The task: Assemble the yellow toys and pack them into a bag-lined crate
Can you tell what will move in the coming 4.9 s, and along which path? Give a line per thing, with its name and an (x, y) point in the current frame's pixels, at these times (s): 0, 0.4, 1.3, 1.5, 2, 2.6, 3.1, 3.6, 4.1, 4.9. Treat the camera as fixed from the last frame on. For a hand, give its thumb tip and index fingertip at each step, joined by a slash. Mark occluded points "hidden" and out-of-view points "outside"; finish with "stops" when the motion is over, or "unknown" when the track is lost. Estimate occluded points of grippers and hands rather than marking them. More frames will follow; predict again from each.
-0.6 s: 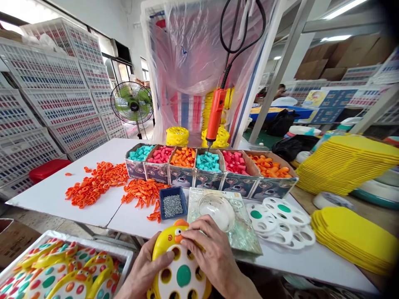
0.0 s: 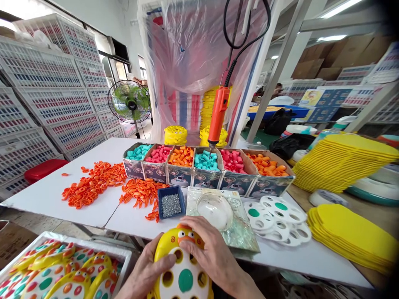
yellow duck toy body: (183, 270) (182, 269) (184, 266) (184, 266) (185, 267) (189, 256) (188, 259) (188, 253) stops
orange plastic beak: (185, 240) (185, 238) (186, 235) (186, 236) (186, 237) (195, 227) (196, 230) (193, 223) stops
left hand: (177, 255)/(181, 236) (175, 253)/(178, 235) (177, 244)/(176, 231) (178, 245)/(179, 231) (178, 248)/(182, 233) (178, 252)/(181, 228) (180, 246)/(181, 230) (179, 240)/(180, 226) (177, 238)/(177, 224) (177, 251)/(180, 227)
right hand: (182, 241)/(180, 225) (181, 239)/(179, 221) (191, 227)/(184, 218) (191, 230)/(184, 218) (191, 237)/(186, 219) (201, 225)/(195, 213) (197, 233)/(191, 216) (203, 234)/(188, 229) (201, 235)/(191, 229) (200, 236)/(199, 236)

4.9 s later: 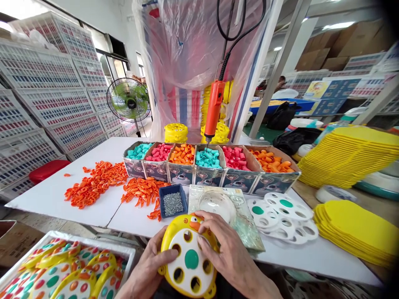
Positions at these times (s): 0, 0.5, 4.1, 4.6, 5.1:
yellow duck toy body: (190, 256) (188, 256) hidden hidden (110, 267)
orange plastic beak: (195, 226) (201, 231) hidden hidden (131, 262)
left hand: (179, 252)/(182, 227) (175, 260)/(178, 223) unknown
right hand: (202, 236)/(201, 236) (201, 238)/(204, 220) (99, 212)/(91, 215) (97, 201)/(101, 203) (91, 204)/(99, 206)

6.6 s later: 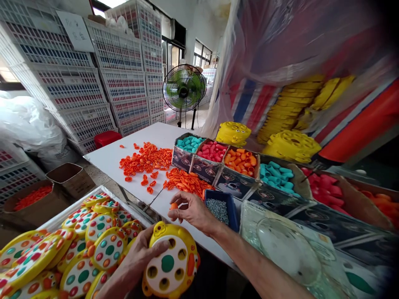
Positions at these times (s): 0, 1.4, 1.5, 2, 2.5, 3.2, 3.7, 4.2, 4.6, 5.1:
yellow duck toy body: (170, 261) (181, 273) (181, 273) (182, 273) (182, 276) (182, 276) (181, 266) (174, 233) (166, 245) (158, 249)
orange plastic beak: (191, 264) (204, 287) (205, 287) (205, 290) (206, 296) (202, 293) (200, 282) (167, 256) (155, 267) hidden
orange plastic wing: (174, 205) (176, 236) (176, 236) (180, 237) (182, 239) (185, 244) (185, 233) (197, 219) (190, 237) (182, 246)
left hand: (170, 241)/(172, 233) (189, 253)/(190, 240) (190, 252)/(190, 241) (191, 255)/(190, 242) (189, 260)/(189, 246) (192, 262)/(186, 254) (188, 255)/(184, 245) (165, 219)/(166, 209) (160, 226)/(162, 219) (149, 232)/(152, 221)
right hand: (166, 216)/(171, 206) (172, 240)/(172, 235) (174, 240)/(173, 235) (177, 241)/(172, 235) (180, 242)/(175, 235) (182, 247)/(184, 235) (184, 236)/(183, 225) (199, 217)/(198, 218) (170, 196)/(163, 191) (149, 193)/(146, 193)

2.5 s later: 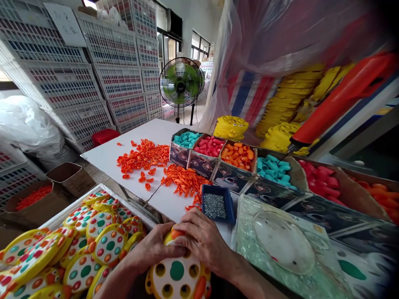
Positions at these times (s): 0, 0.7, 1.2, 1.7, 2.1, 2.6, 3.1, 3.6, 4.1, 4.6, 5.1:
yellow duck toy body: (177, 269) (177, 269) (176, 259) (169, 228) (162, 240) (154, 244) (158, 244) stops
orange plastic beak: (200, 287) (197, 285) (194, 274) (163, 251) (151, 262) hidden hidden hidden hidden (144, 268) (146, 265)
orange plastic wing: (177, 233) (180, 238) (180, 228) (192, 214) (185, 232) (178, 240) (181, 241) (180, 241) (181, 241) (180, 239) (181, 238)
orange plastic wing: hidden hidden hidden hidden (145, 186) (146, 187) (150, 184) (154, 188) (156, 187) (155, 192) (159, 196)
left hand: (184, 254)/(185, 240) (187, 256)/(182, 248) (183, 249)/(179, 239) (160, 215)/(162, 205) (156, 222)/(158, 215) (145, 228)/(149, 217) (149, 229)/(152, 218) (153, 228)/(157, 220) (152, 228)/(156, 221) (152, 226)/(156, 219) (154, 224)/(157, 217)
right hand: (175, 237)/(170, 231) (177, 242)/(179, 230) (178, 231)/(178, 220) (194, 212)/(193, 213) (166, 192)/(159, 188) (146, 190)/(143, 190) (150, 186)/(146, 182) (150, 190)/(152, 189) (152, 193)/(153, 190) (154, 196)/(151, 195) (158, 195)/(157, 197)

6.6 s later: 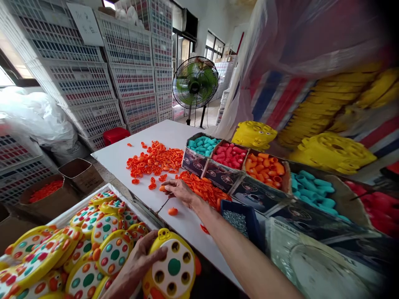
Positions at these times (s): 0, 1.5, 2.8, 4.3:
orange plastic wing: (163, 189) (175, 206) stops
orange plastic wing: hidden hidden (161, 188) (175, 205)
right hand: (162, 187)/(160, 188) (174, 206)/(176, 209) (156, 189)/(159, 186) (175, 202)/(175, 202)

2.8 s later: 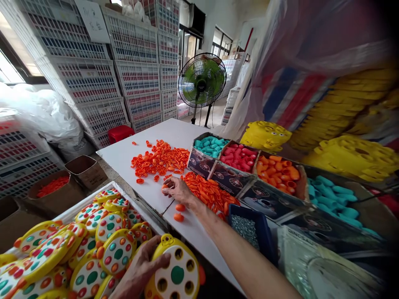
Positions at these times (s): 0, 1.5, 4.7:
orange plastic wing: (166, 189) (181, 208) (180, 208)
right hand: (161, 190)/(165, 186) (181, 205)/(181, 204) (172, 196)/(169, 195)

